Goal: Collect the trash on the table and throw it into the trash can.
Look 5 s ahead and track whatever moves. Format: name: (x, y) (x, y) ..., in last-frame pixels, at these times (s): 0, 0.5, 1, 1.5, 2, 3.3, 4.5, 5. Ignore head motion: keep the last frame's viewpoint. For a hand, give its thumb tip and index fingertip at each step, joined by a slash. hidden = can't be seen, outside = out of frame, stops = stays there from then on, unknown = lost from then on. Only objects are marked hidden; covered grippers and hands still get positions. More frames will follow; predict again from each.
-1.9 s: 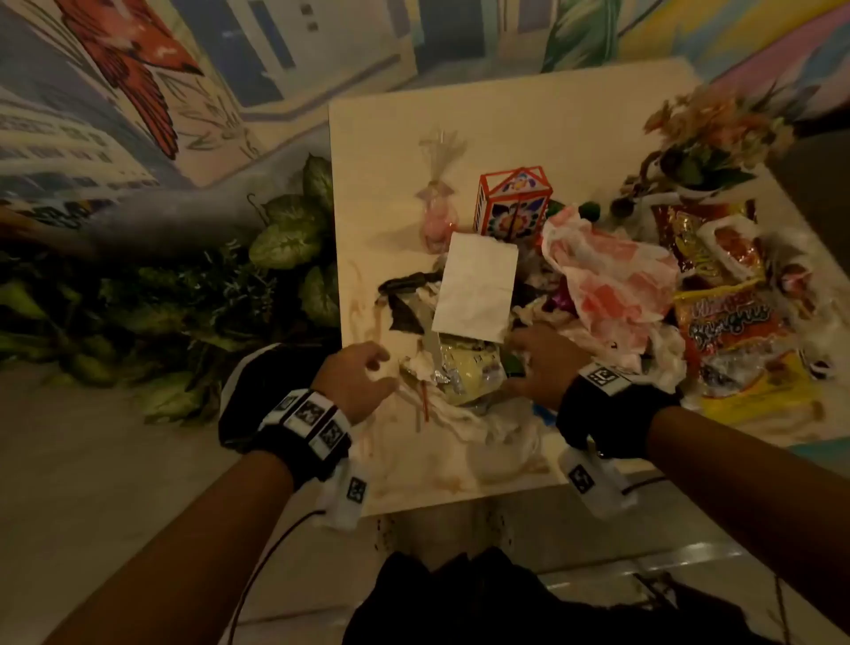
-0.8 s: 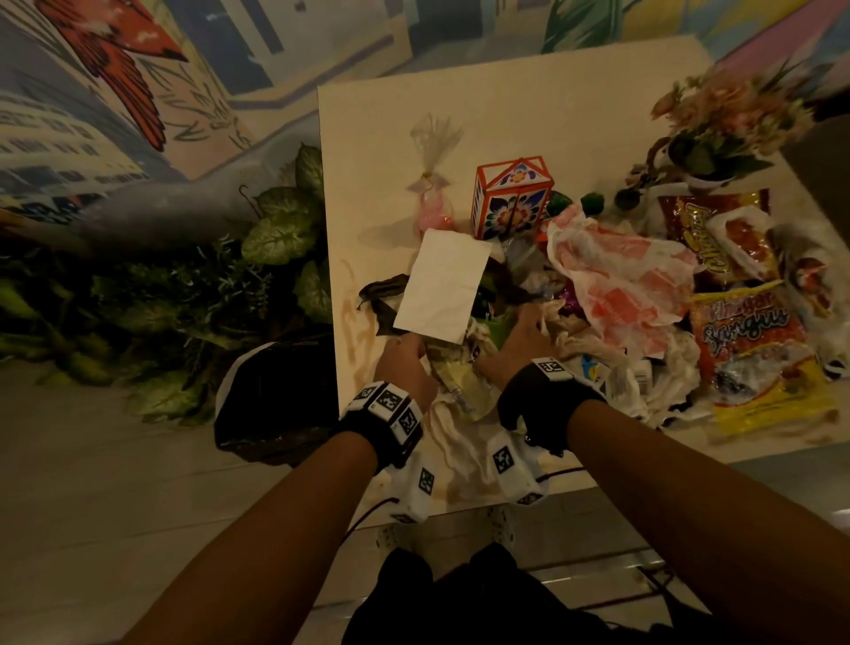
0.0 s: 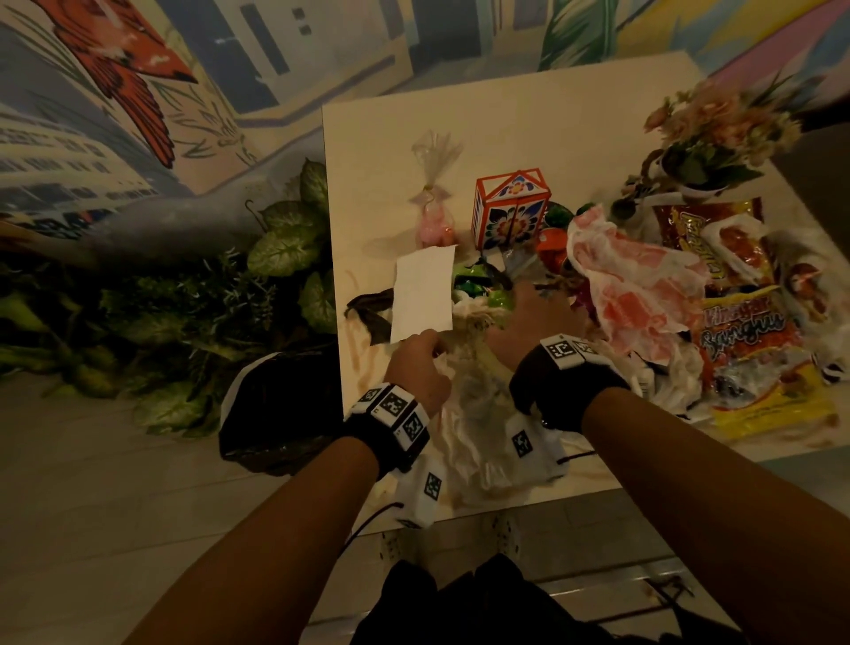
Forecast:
bunch of yellow and green plastic wrappers: (481, 306) (523, 292) (584, 240) (418, 181) (191, 308) (217, 399) stops
twisted white tissue strip: (452, 370) (473, 351) (460, 297) (269, 287) (185, 368) hidden hidden hidden
dark strip of scrap: (371, 313) (371, 313) (371, 313) (371, 313) (371, 313) (371, 313) (387, 308) (412, 317)
left hand: (442, 376)/(443, 349) (473, 358)/(476, 328) (464, 286)/(461, 263) (234, 250)/(212, 234) (171, 344)/(166, 335) (205, 381)/(204, 381) (375, 329)/(381, 290) (418, 323)/(408, 308)
right hand: (493, 329)/(518, 291) (553, 282)/(571, 259) (598, 227)/(607, 196) (431, 147)/(447, 115) (222, 287)/(248, 273) (272, 367)/(289, 361) (409, 316)/(462, 269) (436, 321)/(445, 309)

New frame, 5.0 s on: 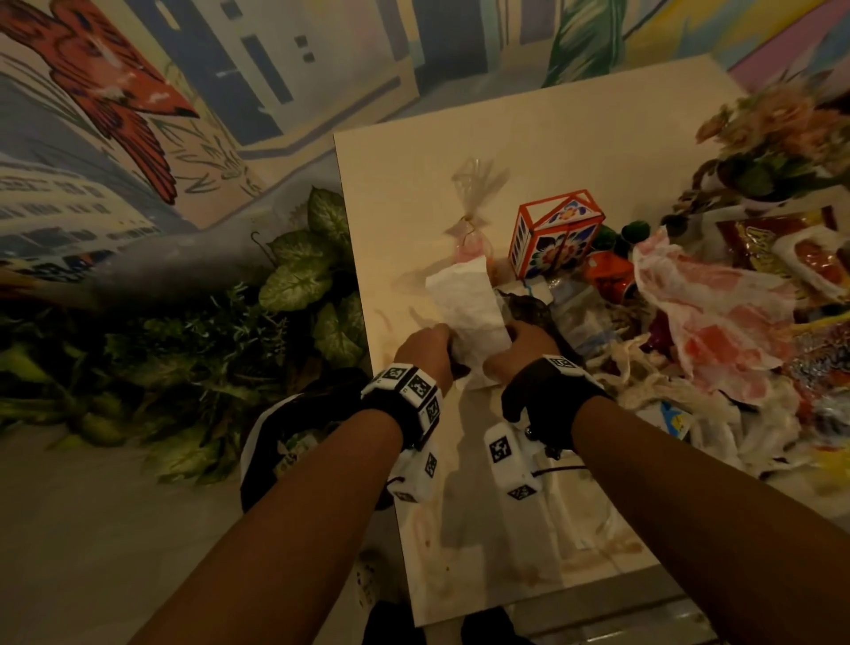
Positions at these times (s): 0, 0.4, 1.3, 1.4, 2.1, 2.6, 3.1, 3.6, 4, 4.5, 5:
white paper napkin: (470, 317) (508, 292) (245, 383) (265, 409) (293, 450) stops
dark strip of scrap: (456, 359) (434, 327) (240, 446) (240, 467) hidden hidden hidden hidden hidden hidden hidden
red-stained paper bunched with a dark wrapper: (715, 314) (715, 314) (715, 314) (715, 314) (715, 314) (715, 314) (715, 314) (715, 314) (718, 294) (692, 281) (670, 267)
clear plastic bag with blue label: (574, 314) (574, 314) (574, 314) (574, 314) (574, 314) (574, 314) (574, 314) (574, 314) (576, 318) (575, 312) (579, 276)
left hand: (466, 366)/(452, 351) (423, 341)/(427, 330) (220, 480)/(224, 471) (225, 482)/(231, 473) (276, 465)/(274, 452) (260, 431)/(263, 426) (420, 344)/(419, 336) (546, 359)/(543, 309) (602, 383)/(556, 321) (568, 339)/(557, 316) (546, 309)/(572, 308)
right hand: (485, 363)/(491, 348) (516, 340)/(519, 307) (243, 431)/(242, 417) (264, 444)/(265, 427) (313, 447)/(321, 429) (245, 458)/(248, 448) (544, 410)/(541, 396) (665, 376)/(668, 320) (620, 379)/(613, 327) (634, 345)/(618, 316) (666, 287)/(671, 256)

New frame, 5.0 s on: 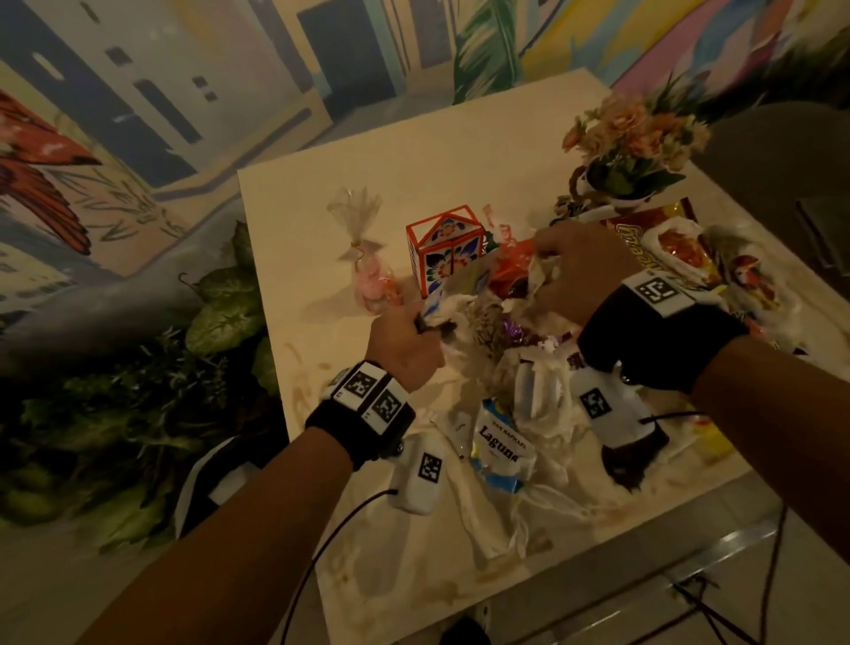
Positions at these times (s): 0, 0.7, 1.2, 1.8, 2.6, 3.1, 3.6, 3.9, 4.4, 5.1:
red-stained paper bunched with a dark wrapper: (534, 273) (533, 249) (504, 219) (356, 229) (113, 438) (225, 478) (265, 448) (264, 470) (220, 452) (253, 443)
clear plastic bag with blue label: (458, 290) (452, 274) (403, 275) (205, 288) (104, 461) (195, 494) (214, 486) (219, 485) hidden hidden
left hand: (431, 326)/(452, 322) (414, 310)/(433, 298) (374, 306)/(387, 313) (182, 333)/(205, 334) (84, 491)/(99, 492) (184, 514)/(190, 512) (220, 506)/(210, 487) (241, 529)/(221, 489) (209, 516)/(190, 487) (165, 404)/(171, 388)
right hand: (528, 293)/(531, 263) (521, 224)/(536, 215) (500, 165)/(543, 160) (328, 189)/(366, 171) (125, 409)/(122, 403) (234, 465)/(235, 464) (243, 465)/(252, 442) (237, 494)/(253, 474) (187, 519)/(207, 481) (261, 496)/(264, 472)

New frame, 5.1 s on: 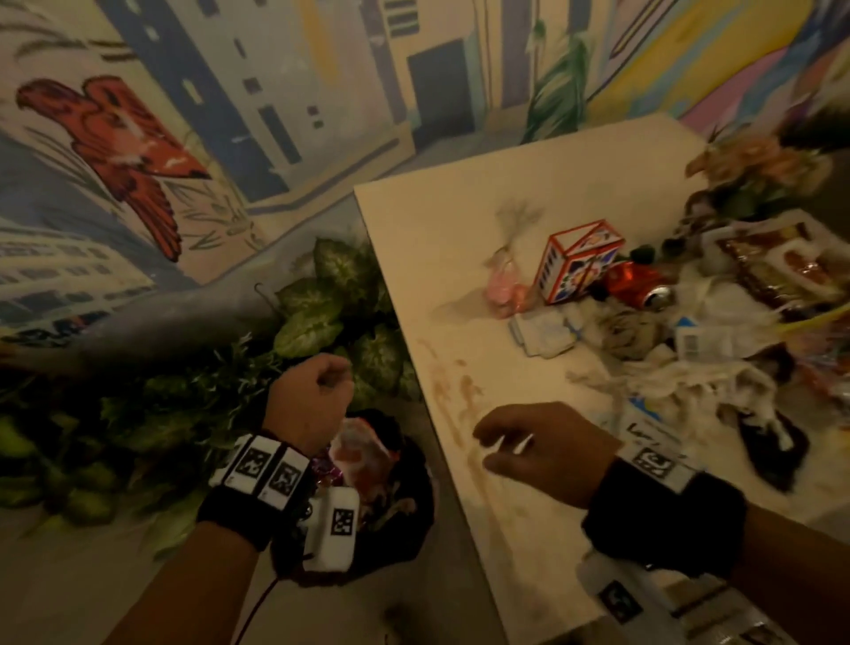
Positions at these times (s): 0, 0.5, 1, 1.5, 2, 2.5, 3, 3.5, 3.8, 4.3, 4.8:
flattened white carton with blue edge: (545, 330) (545, 330) (556, 328) (556, 327) (561, 327) (582, 313) (576, 313) (481, 337) (375, 390) (266, 475) (303, 501)
crumpled brownish paper wad: (627, 330) (627, 330) (627, 330) (626, 341) (626, 330) (668, 304) (699, 266) (656, 231) (525, 292) (324, 425) (353, 479)
left hand: (348, 381)/(352, 368) (549, 359)/(522, 327) (566, 326)/(501, 315) (576, 329)/(517, 324) (576, 335)/(546, 319) (595, 309)/(581, 298) (564, 309)/(566, 300) (472, 334)/(463, 324) (372, 387)/(355, 383) (253, 474)/(245, 467) (288, 511)/(279, 499)
right hand: (482, 462)/(473, 442) (729, 384)/(706, 349) (671, 390)/(635, 316) (641, 351)/(612, 323) (653, 364)/(623, 321) (675, 324)/(671, 276) (706, 261)/(708, 233) (671, 216)/(665, 197) (532, 281)/(526, 261) (323, 418)/(331, 396) (352, 478)/(367, 464)

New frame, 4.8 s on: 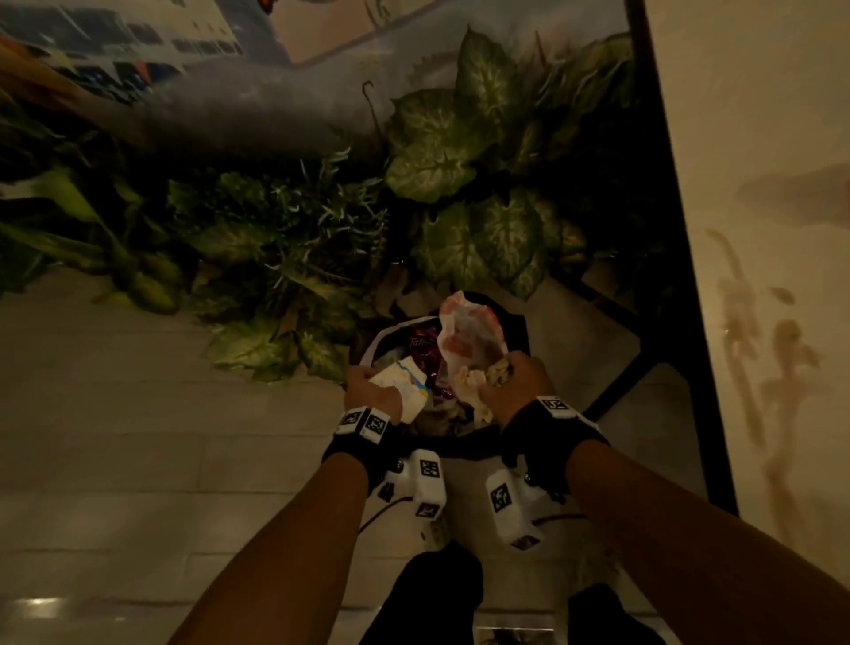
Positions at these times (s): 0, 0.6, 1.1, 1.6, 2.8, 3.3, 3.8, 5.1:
flattened white carton with blue edge: (402, 386) (415, 402) hidden hidden hidden hidden hidden hidden
crumpled brownish paper wad: (478, 386) (456, 415) hidden hidden hidden hidden hidden hidden
left hand: (384, 392)/(373, 374) (381, 388)/(387, 381) outside outside outside outside outside outside
right hand: (480, 386)/(498, 373) (465, 402)/(471, 405) outside outside outside outside outside outside

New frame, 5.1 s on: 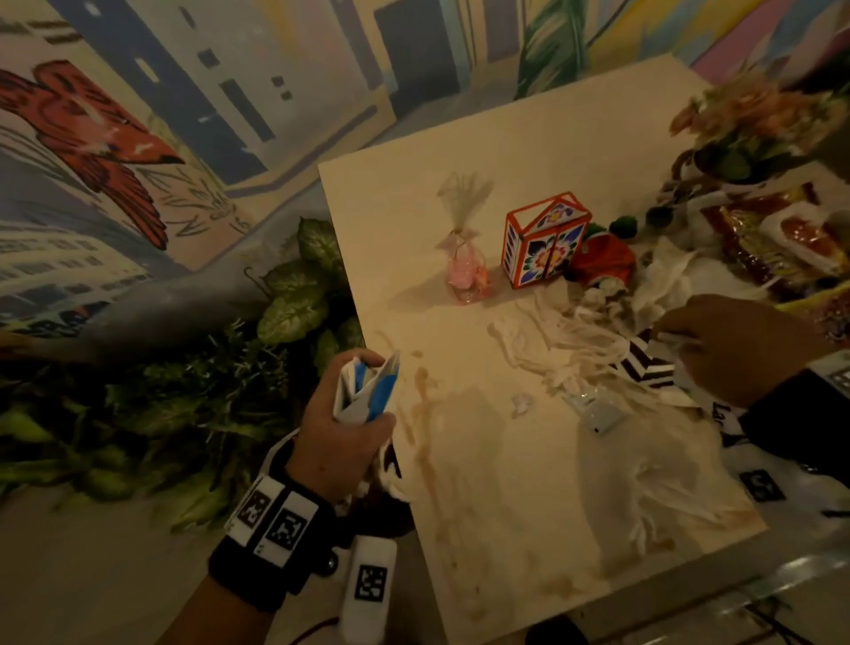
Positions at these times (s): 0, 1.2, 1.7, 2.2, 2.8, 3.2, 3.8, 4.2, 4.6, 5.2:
blue and white Laguna carton: (365, 388) (288, 474) (324, 468) (321, 461) (316, 465) (316, 465) hidden hidden hidden hidden
white Laguna carton with barcode: (711, 392) (330, 455) (337, 465) (341, 474) hidden hidden hidden hidden hidden hidden
shredded white tissue scraps: (664, 503) (664, 503) (664, 503) (664, 503) (664, 503) (664, 503) (664, 503) (664, 503) (647, 496) (611, 315)
left hand: (393, 414)/(385, 373) (290, 480)/(276, 455) (314, 475)/(307, 453) (330, 471)/(305, 446) (249, 478)/(252, 467) (279, 420)/(286, 404) (521, 408)/(478, 338) (600, 412)/(519, 331) (604, 372)/(553, 329) (573, 354)/(542, 308)
right hand: (682, 336)/(649, 331) (337, 439)/(325, 447) unknown

